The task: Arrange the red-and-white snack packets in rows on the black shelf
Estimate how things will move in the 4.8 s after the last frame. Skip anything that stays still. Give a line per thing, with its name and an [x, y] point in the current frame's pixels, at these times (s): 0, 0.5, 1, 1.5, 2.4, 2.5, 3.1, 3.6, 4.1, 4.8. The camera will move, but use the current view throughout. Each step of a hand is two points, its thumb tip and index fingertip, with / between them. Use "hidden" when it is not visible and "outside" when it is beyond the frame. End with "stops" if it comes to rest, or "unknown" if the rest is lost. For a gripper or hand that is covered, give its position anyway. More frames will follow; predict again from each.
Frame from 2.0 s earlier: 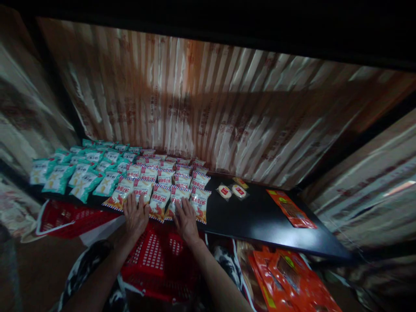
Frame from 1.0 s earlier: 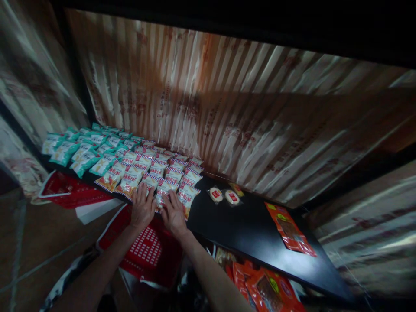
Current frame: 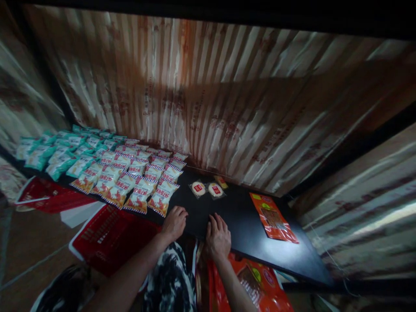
left hand: [184, 218]/[189, 216] [184, 219]/[189, 215] [186, 218]/[188, 216] [193, 223]/[196, 212] stops
right hand: [212, 224]/[211, 216] [210, 224]/[210, 214] [210, 224]/[210, 214] [215, 231]/[217, 220] stops

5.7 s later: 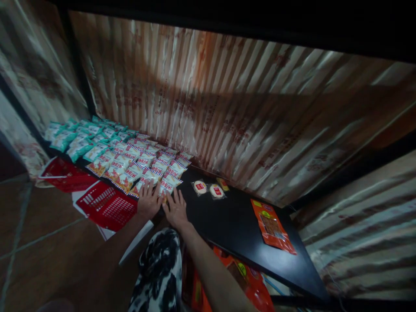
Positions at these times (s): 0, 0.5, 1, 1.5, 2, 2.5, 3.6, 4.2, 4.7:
left hand: [162, 195]/[160, 183] [158, 193]/[158, 181] [159, 196]/[158, 183] [158, 195]/[157, 182] [156, 194]/[156, 182] [149, 192]/[152, 183] [151, 192]/[153, 182] [151, 193]/[152, 182] [142, 184]/[138, 173]
right hand: [167, 205]/[169, 192] [162, 196]/[166, 185] [162, 198]/[167, 187] [163, 198]/[167, 187] [164, 199]/[167, 187] [164, 198]/[167, 187] [165, 197]/[167, 186] [168, 195]/[173, 184] [167, 188]/[177, 179]

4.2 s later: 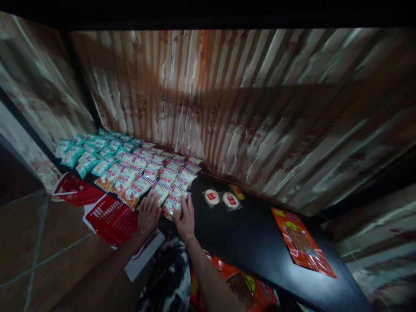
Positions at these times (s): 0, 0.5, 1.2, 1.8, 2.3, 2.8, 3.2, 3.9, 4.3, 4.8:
red-and-white snack packet: [174, 203] [170, 200] [163, 194] [159, 189] [159, 189] [159, 189] [171, 200] [174, 199] stops
red-and-white snack packet: [136, 191] [136, 191] [141, 187] [140, 187] [141, 183] [142, 183] [141, 183] stops
left hand: [159, 208]/[160, 196] [150, 199]/[144, 187] [142, 200]/[138, 189] [138, 198]/[132, 190] [138, 196]/[133, 187] [141, 197]/[135, 187] [151, 207]/[146, 193] [161, 207]/[152, 194] [164, 208]/[159, 195] [227, 288]/[233, 278]
right hand: [177, 210]/[182, 197] [176, 201]/[186, 190] [167, 199]/[170, 190] [147, 178]/[148, 177] [149, 170]/[148, 173] [156, 171]/[154, 169] [188, 201]/[193, 196] [183, 200]/[185, 193] [202, 217]/[201, 210] [231, 242]/[224, 235]

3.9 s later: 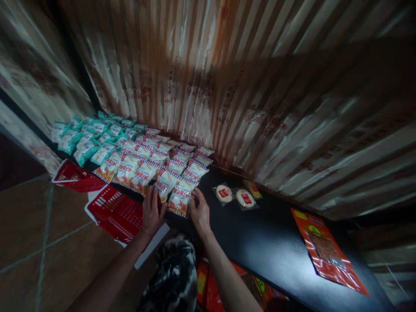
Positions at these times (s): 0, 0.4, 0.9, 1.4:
large orange snack packet: [249, 287] [249, 287] [249, 287] [237, 298]
left hand: [166, 203]/[157, 189] [170, 207]/[165, 192] [242, 301]/[248, 288] outside/[225, 303]
right hand: [192, 197]/[194, 188] [214, 219]/[212, 210] [248, 251]/[239, 240] [245, 288]/[235, 286]

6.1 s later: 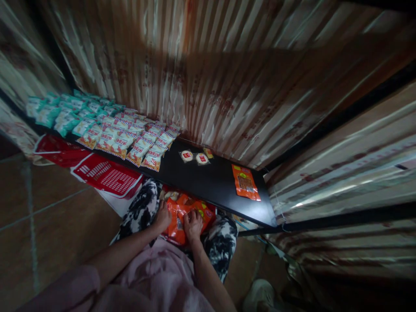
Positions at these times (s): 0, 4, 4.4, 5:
right hand: [188, 215]/[191, 210] [182, 234]/[177, 218] [180, 235]/[178, 218] [177, 220]/[174, 219]

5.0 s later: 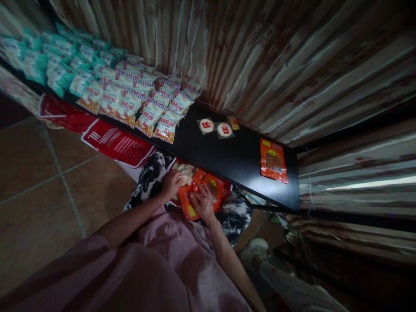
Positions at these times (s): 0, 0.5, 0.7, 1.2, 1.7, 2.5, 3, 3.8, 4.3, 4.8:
round white rice cracker packet: [184, 179] [187, 186] [188, 185] [192, 188] [189, 188] [186, 193] [190, 187] [186, 184] [184, 182] [186, 179]
left hand: [182, 179]/[185, 176] [190, 197]/[194, 196] [189, 198]/[195, 196] [185, 191]/[190, 185] [183, 186]/[184, 181] [183, 185]/[184, 180] [183, 184]/[182, 180] [184, 176]/[188, 174] [183, 177]/[187, 172] [183, 174]/[187, 168]
right hand: [192, 195]/[189, 193] [192, 190]/[191, 192] [193, 191]/[192, 192] [198, 192]/[197, 193] [194, 195]/[199, 187] [193, 193]/[192, 196] [196, 191]/[195, 192] [183, 196]/[184, 187] [187, 191]/[187, 182] [187, 185]/[190, 175]

